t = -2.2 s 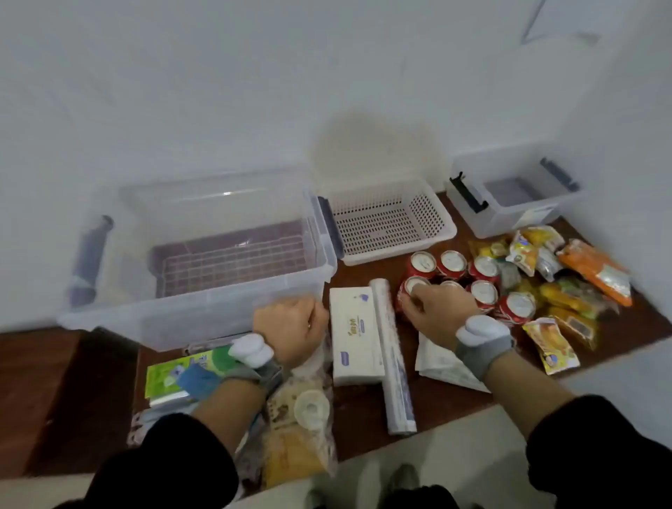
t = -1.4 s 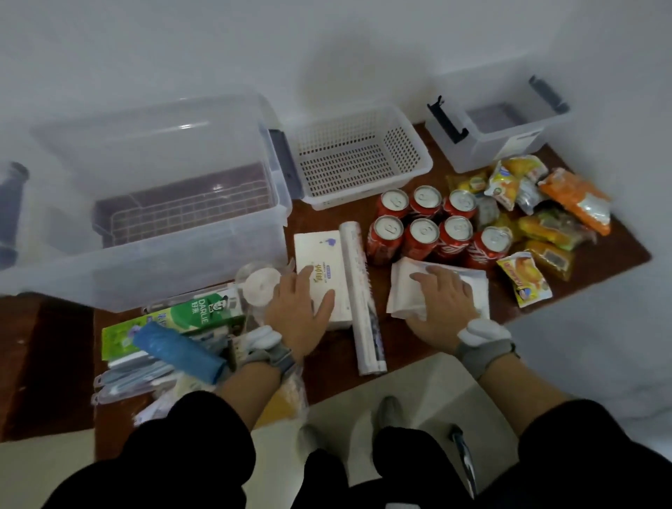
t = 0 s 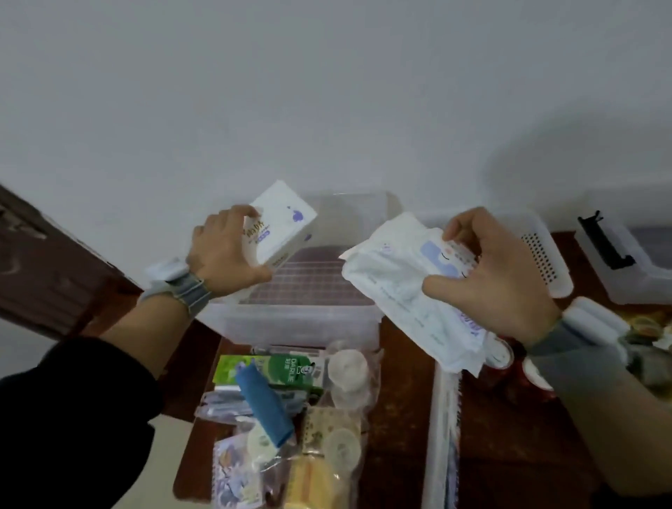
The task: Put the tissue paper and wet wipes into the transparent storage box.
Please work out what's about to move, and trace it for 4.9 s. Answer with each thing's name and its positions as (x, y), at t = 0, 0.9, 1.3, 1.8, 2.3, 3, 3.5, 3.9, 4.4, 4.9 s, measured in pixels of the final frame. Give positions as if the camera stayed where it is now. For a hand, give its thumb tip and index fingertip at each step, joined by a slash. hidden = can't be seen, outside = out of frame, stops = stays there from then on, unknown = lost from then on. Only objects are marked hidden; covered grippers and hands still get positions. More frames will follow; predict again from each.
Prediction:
white tissue pack: (279, 224) (284, 265) (287, 265) (285, 265) (275, 265) stops
wet wipes pack: (420, 289) (329, 259) (333, 271) (341, 269) stops
blue bag roll: (264, 403) (264, 403) (264, 403) (264, 403) (264, 403) (292, 388) (295, 390) (273, 350) (210, 234) (210, 232)
plastic wrap roll: (443, 441) (443, 441) (443, 441) (443, 441) (443, 441) (443, 441) (435, 416) (429, 433) (355, 234) (264, 291)
left hand: (272, 271)/(256, 214) (257, 271)/(268, 251) (259, 270)/(268, 249) (262, 265)/(268, 251) (215, 295)/(218, 295) (281, 405)/(281, 378) (282, 396)/(287, 376) (254, 365)/(252, 340) (204, 256)/(191, 241) (203, 251)/(197, 237)
right hand: (424, 283)/(446, 242) (340, 255)/(330, 241) (331, 261)/(330, 244) (331, 285)/(332, 261) (295, 282)/(293, 274) (399, 421)/(418, 373) (431, 418)/(436, 373) (403, 412)/(452, 381) (344, 221)/(386, 169) (272, 298)/(272, 277)

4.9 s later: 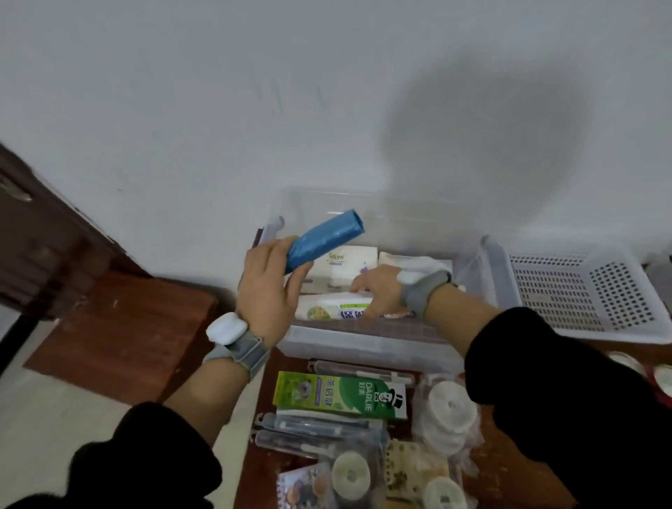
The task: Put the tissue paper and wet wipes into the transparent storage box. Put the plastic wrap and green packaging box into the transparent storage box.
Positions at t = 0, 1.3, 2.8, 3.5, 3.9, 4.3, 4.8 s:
blue bag roll: (321, 239) (430, 332) stops
plastic wrap roll: (352, 307) (367, 346) stops
green toothpaste box: (340, 395) (340, 395) (340, 395) (337, 390) (340, 392) (375, 418) (441, 287)
toothbrush in clear case: (321, 422) (321, 422) (321, 422) (321, 422) (323, 423) (278, 366) (297, 234)
left hand: (307, 262)/(293, 240) (409, 334)/(412, 325) (363, 320)/(339, 357) (298, 439)/(306, 422) (279, 435)/(279, 426) (254, 407)/(239, 401) (267, 269)/(261, 258)
right hand: (361, 317)/(352, 288) (499, 272)/(492, 245) (454, 315)/(449, 302) (382, 413)/(368, 369) (379, 412)/(375, 366) (430, 446)/(422, 382) (486, 317)/(487, 263)

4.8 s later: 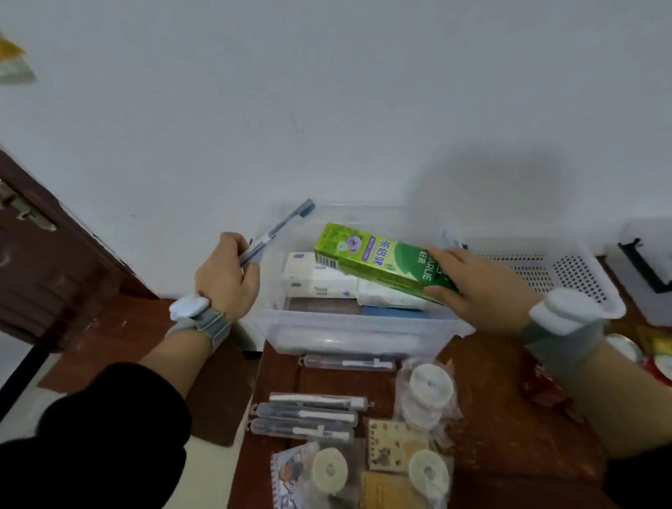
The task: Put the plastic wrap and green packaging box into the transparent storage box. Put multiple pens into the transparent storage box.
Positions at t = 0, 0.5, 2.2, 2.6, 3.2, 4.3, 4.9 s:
blue bag roll: (393, 313) (393, 313) hidden (389, 292) (381, 302) (395, 307) (395, 307)
green toothpaste box: (386, 262) (334, 314) stops
toothbrush in clear case: (273, 233) (317, 236) hidden (331, 294) (331, 300) hidden (320, 304)
toothbrush in clear case: (318, 401) (318, 401) (318, 401) (318, 401) (318, 401) (311, 398) (328, 374)
toothbrush in clear case: (306, 415) (306, 415) (306, 415) (306, 415) (306, 415) (305, 413) (325, 392)
left hand: (249, 262)/(243, 252) (290, 253)/(288, 246) unknown
right hand: (425, 285)/(426, 244) (353, 310)/(356, 299) unknown

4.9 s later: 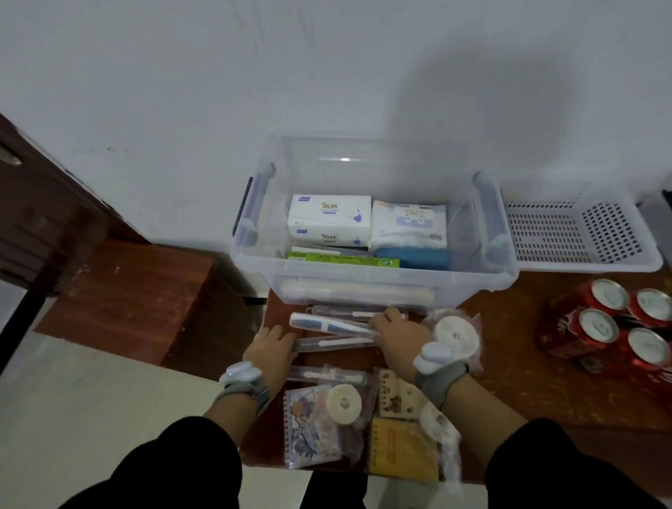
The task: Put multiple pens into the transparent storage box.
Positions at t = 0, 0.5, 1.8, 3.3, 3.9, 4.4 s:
toothbrush in clear case: (336, 325) (411, 256) (348, 238) (342, 240) stops
toothbrush in clear case: (332, 342) (343, 298) (348, 258) (344, 253) stops
toothbrush in clear case: (323, 376) (323, 376) (323, 376) (320, 349) (332, 306) (365, 228)
toothbrush in clear case: (357, 312) (357, 312) (357, 312) (339, 326) (380, 275) (445, 162)
left hand: (292, 367)/(291, 353) (291, 307)/(285, 286) (302, 237)/(299, 241) (272, 373)/(278, 359) (283, 329)/(277, 308) (327, 234)/(328, 218)
right hand: (385, 338)/(373, 323) (435, 302)/(431, 270) (390, 236)/(379, 224) (366, 333)/(367, 327) (411, 321)/(405, 290) (458, 199)/(466, 179)

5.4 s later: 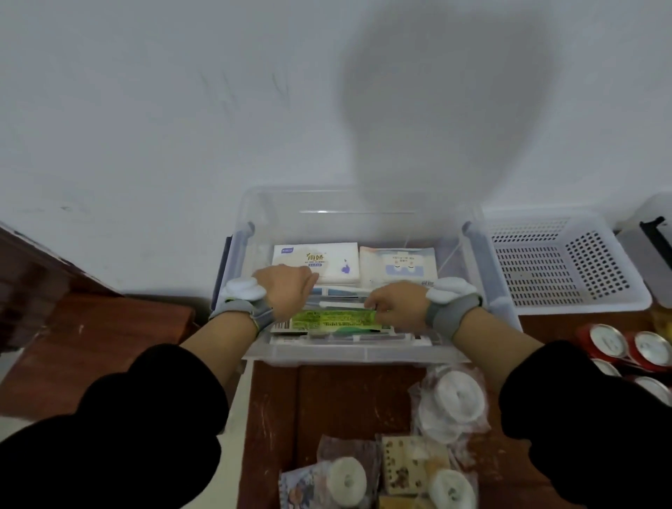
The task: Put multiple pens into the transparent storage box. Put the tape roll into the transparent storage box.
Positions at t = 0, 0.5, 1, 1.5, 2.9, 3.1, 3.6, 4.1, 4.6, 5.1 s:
cream tape roll in bag: (346, 481) (346, 481) (347, 477) (343, 421) (337, 265) (342, 265) (357, 277) (371, 322) stops
white tape roll in bag: (460, 396) (460, 396) (462, 394) (455, 387) (421, 307) (425, 321) (426, 327) (433, 328) stops
cream tape roll in bag: (452, 491) (452, 491) (452, 491) (452, 491) (452, 491) (452, 491) (452, 491) (452, 491) (452, 491) outside
left hand: (318, 270)/(302, 283) (335, 351)/(316, 377) outside/(347, 465) (357, 454)/(340, 407) (334, 269)/(332, 239) (339, 277)/(336, 231) (351, 282)/(352, 257) (365, 314)/(372, 295) (426, 339)/(393, 367) (454, 450)/(449, 405)
right hand: (375, 314)/(365, 305) (417, 333)/(409, 324) (425, 436)/(430, 419) (437, 417)/(458, 382) (416, 287)/(414, 286) (413, 291)/(416, 291) (433, 312)/(414, 296) (459, 291)/(449, 275) (523, 357)/(525, 375) outside/(478, 507)

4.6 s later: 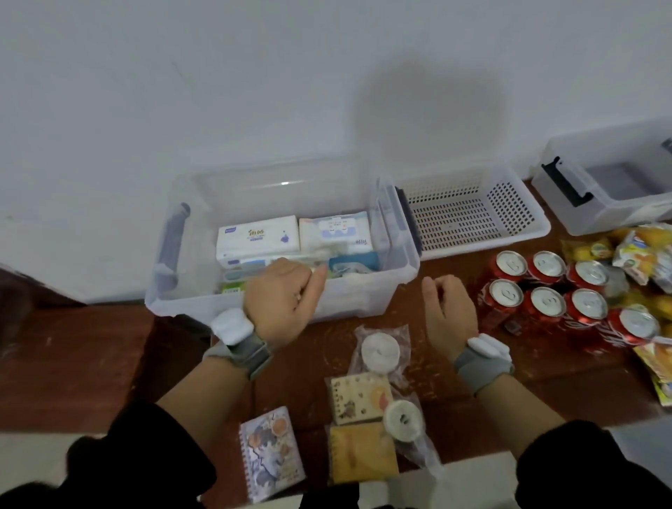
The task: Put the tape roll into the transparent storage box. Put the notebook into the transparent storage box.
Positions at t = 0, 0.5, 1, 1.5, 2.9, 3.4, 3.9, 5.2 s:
white tape roll in bag: (380, 352) (384, 353) (391, 340) (333, 279) (263, 277) (263, 277) hidden hidden
cream tape roll in bag: (403, 420) (427, 446) (457, 403) (437, 310) (311, 281) (311, 281) (311, 281) hidden
purple cartoon notebook: (271, 453) (271, 453) (271, 453) (271, 453) (271, 453) (271, 453) (288, 411) (243, 260)
cream patterned notebook: (360, 398) (360, 398) (360, 398) (360, 398) (360, 398) (360, 398) (381, 378) (361, 268)
left hand: (321, 264)/(301, 294) (388, 375)/(385, 341) (400, 362)/(386, 338) (347, 307)/(325, 266) (279, 242)/(258, 254) (277, 362)/(260, 390) (299, 470)/(298, 414) (249, 318)/(225, 257)
right hand: (427, 280)/(431, 295) (416, 447)/(411, 418) (439, 415)/(451, 373) (419, 329)/(441, 290) (317, 221)/(328, 219) (360, 346)/(351, 340) (401, 402)/(395, 372) (366, 312)/(374, 268)

